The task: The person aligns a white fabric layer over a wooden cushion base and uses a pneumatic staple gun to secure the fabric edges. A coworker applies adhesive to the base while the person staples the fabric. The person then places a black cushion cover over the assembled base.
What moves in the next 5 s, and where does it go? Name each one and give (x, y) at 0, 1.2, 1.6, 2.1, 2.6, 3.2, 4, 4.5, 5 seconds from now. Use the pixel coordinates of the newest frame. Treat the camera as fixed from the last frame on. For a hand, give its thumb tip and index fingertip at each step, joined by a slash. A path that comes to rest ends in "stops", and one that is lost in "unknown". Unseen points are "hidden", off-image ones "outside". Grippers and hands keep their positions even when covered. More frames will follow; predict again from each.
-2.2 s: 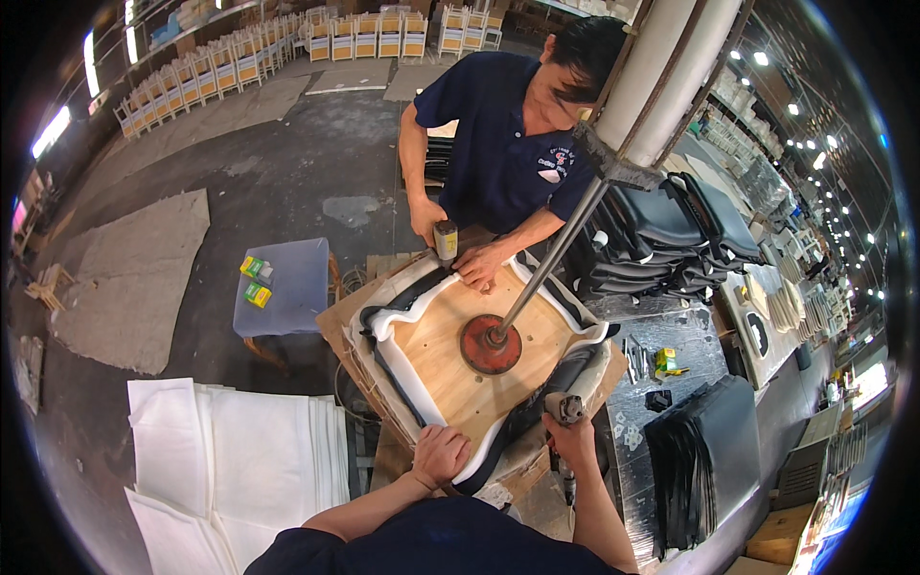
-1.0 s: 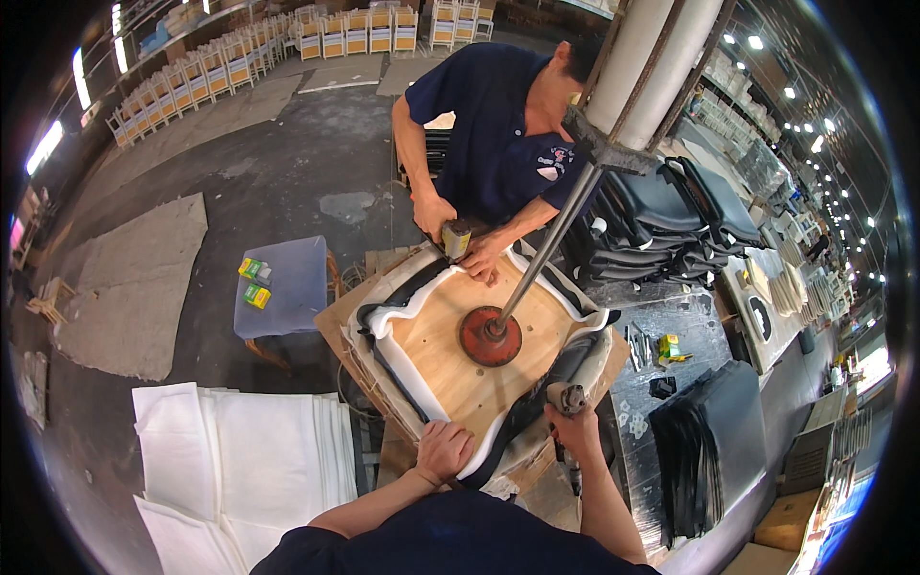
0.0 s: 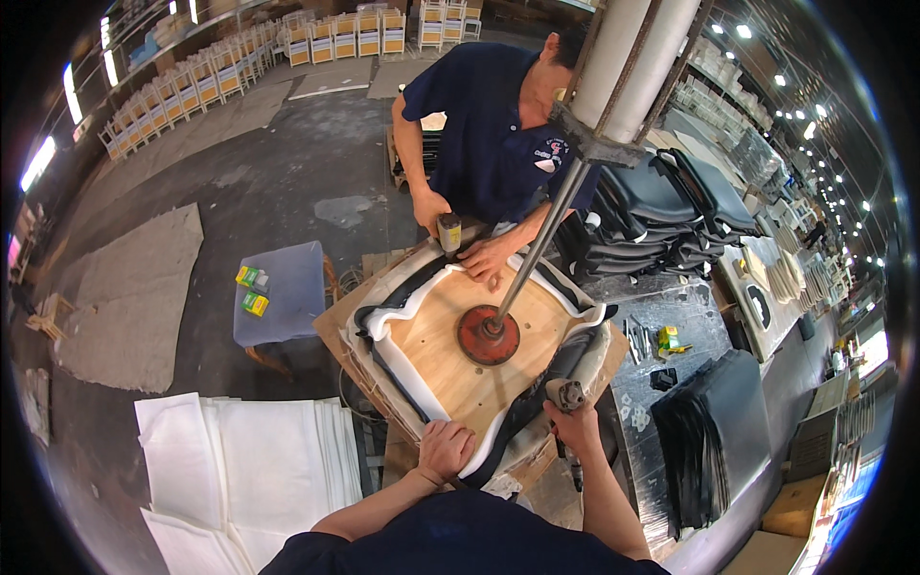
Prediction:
grey pneumatic staple gun: (566, 397) (584, 413) (603, 460) (556, 472) (561, 457) (572, 441) (571, 411) (570, 417) (566, 432)
left hand: (476, 437)/(473, 434) (489, 449)/(487, 444) (475, 458)/(471, 441) (488, 438)/(484, 431) (524, 435)/(521, 428) (533, 422)/(525, 421) (538, 419)/(533, 418) (540, 417)/(534, 414) (479, 441)/(470, 433)
right hand: (546, 404)/(554, 401) (564, 419)/(568, 416) (584, 467)/(585, 461) (537, 480)/(546, 457) (541, 463)/(548, 460) (553, 447)/(557, 445) (552, 415)/(556, 424) (550, 423)/(555, 426) (545, 434)/(554, 433)

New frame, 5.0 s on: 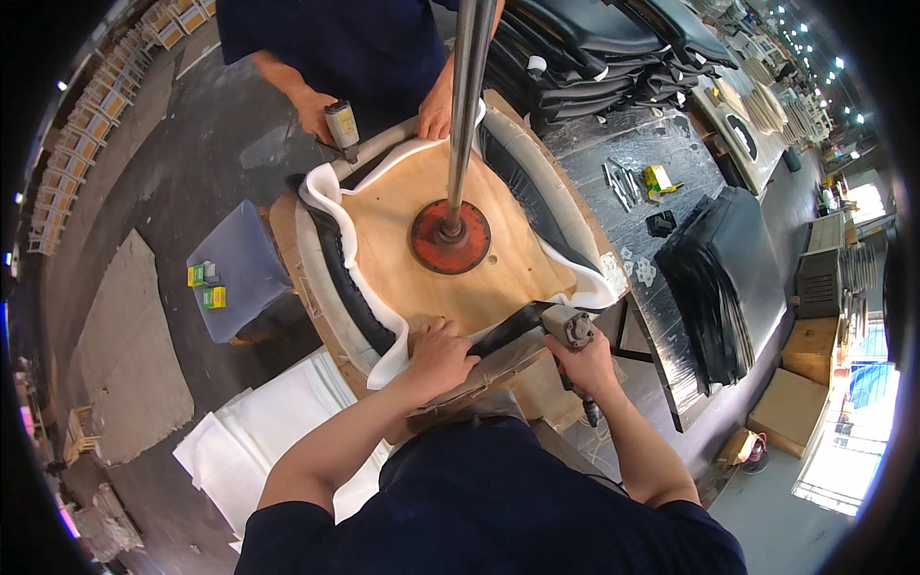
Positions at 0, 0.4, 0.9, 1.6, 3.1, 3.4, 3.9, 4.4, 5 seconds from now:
grey pneumatic staple gun: (569, 329) (576, 320) (523, 339) (520, 337) (565, 295) (571, 301) (561, 303) (555, 303) (547, 310)
left hand: (476, 361)/(464, 353) (487, 352)/(476, 349) (486, 341)/(477, 346) (486, 342)/(477, 340) (533, 307)/(528, 306) (533, 308)/(527, 305) (529, 312)/(523, 308) (525, 313)/(518, 309) (517, 317)/(510, 312)
right hand: (546, 339)/(556, 331) (553, 332)/(564, 323) (502, 353)/(508, 353) (498, 354)/(505, 349) (547, 312)/(558, 318) (551, 317)/(558, 318) (542, 319)/(553, 323) (536, 321)/(546, 321) (528, 327)/(540, 327)

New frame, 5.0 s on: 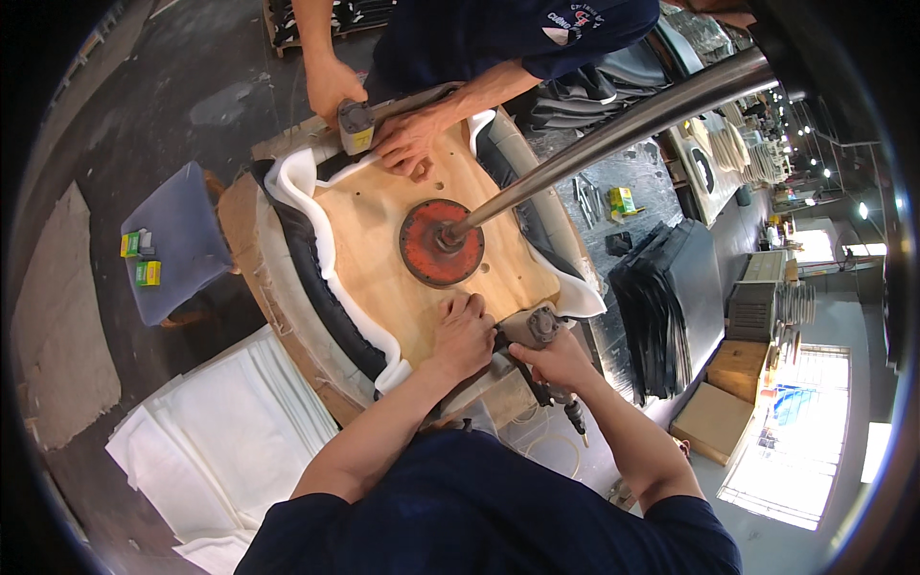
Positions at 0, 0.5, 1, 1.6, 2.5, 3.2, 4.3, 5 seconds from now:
grey pneumatic staple gun: (530, 331) (515, 342) (504, 358) (485, 355) (577, 441) (628, 392) (613, 385) (615, 379)
left hand: (494, 332)/(487, 326) (486, 337)/(482, 325) (480, 336)/(478, 325) (479, 349)/(470, 295) (478, 392)/(501, 356) (474, 383)/(477, 350) (468, 383)/(474, 354) (468, 386)/(472, 355)
right hand: (512, 347)/(519, 346) (504, 355)/(513, 350) (498, 360)/(510, 359) (492, 362)/(502, 361) (518, 419)/(532, 393) (583, 377)/(584, 377) (566, 370)/(564, 376) (558, 362)/(558, 362)

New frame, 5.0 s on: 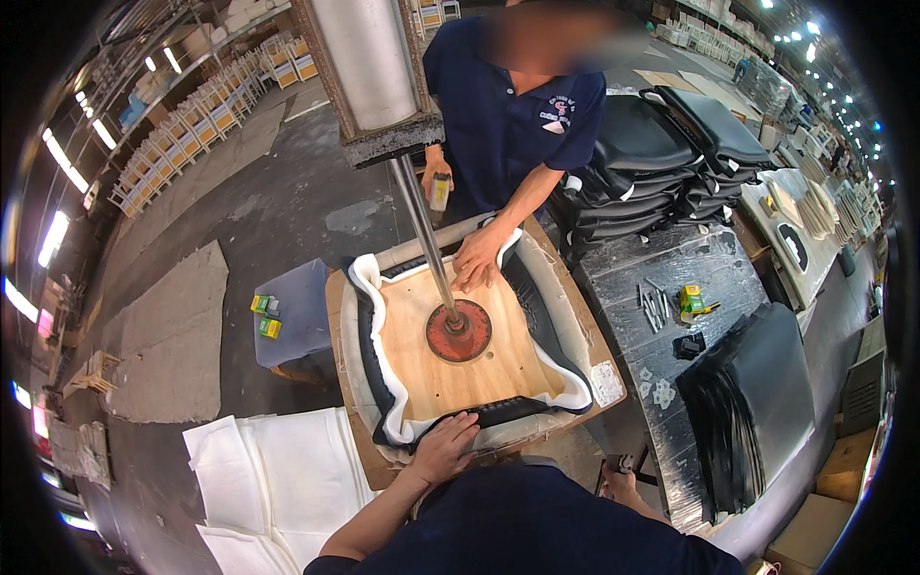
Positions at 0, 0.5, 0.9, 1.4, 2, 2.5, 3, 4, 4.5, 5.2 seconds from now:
grey pneumatic staple gun: (618, 469) (609, 484) (617, 493) (662, 394) (653, 360) (665, 363) stops
black vinyl cover sheet: (765, 385) (765, 385) (765, 385) (765, 385) (765, 385) (765, 385) (765, 385) (765, 385) (772, 403) (762, 388)
left hand: (475, 453)/(480, 426) (472, 454)/(478, 429) (459, 427)/(466, 427) (603, 419)/(604, 416) (519, 415)/(524, 430) (506, 415)/(501, 429) (539, 415)/(539, 421) (537, 412)/(533, 398) (530, 395)/(521, 394) (509, 415)/(509, 421)
right hand: (601, 465)/(603, 466) (598, 475)/(604, 477) (606, 481)/(612, 485) (649, 391)/(654, 396) (647, 356)/(650, 365) (659, 380)/(663, 386) (581, 492)/(584, 497) (746, 430)/(746, 431) (750, 436)/(748, 444) (758, 437)/(751, 435)

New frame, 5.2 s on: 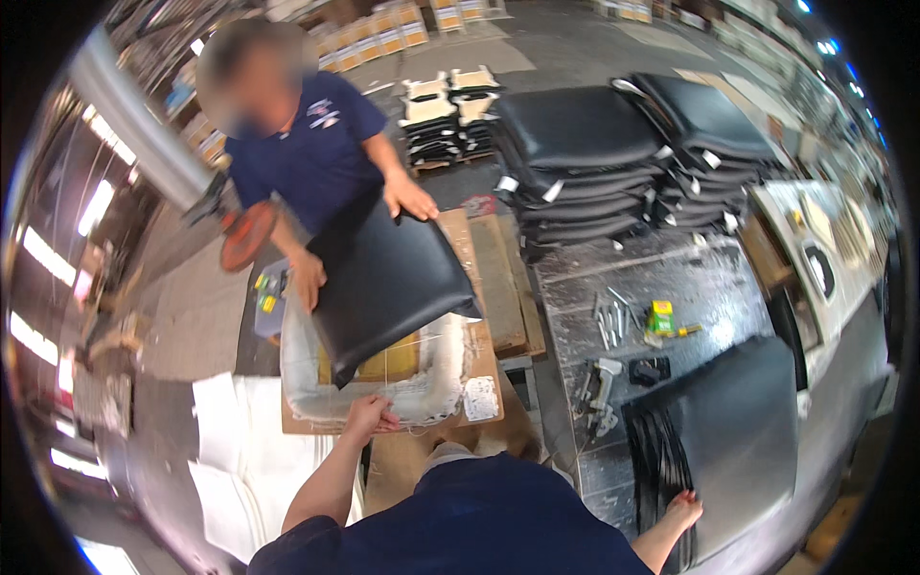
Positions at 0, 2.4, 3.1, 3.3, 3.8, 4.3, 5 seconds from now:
black vinyl cover sheet: (733, 438) hidden (573, 328) (556, 328) (496, 314) (523, 344) (375, 335)
left hand: (389, 394)/(394, 401) (450, 414)/(447, 383) (384, 427)/(372, 401) (400, 437)/(373, 406) (400, 424)/(398, 392) (284, 407)/(296, 386) (271, 308)/(266, 297)

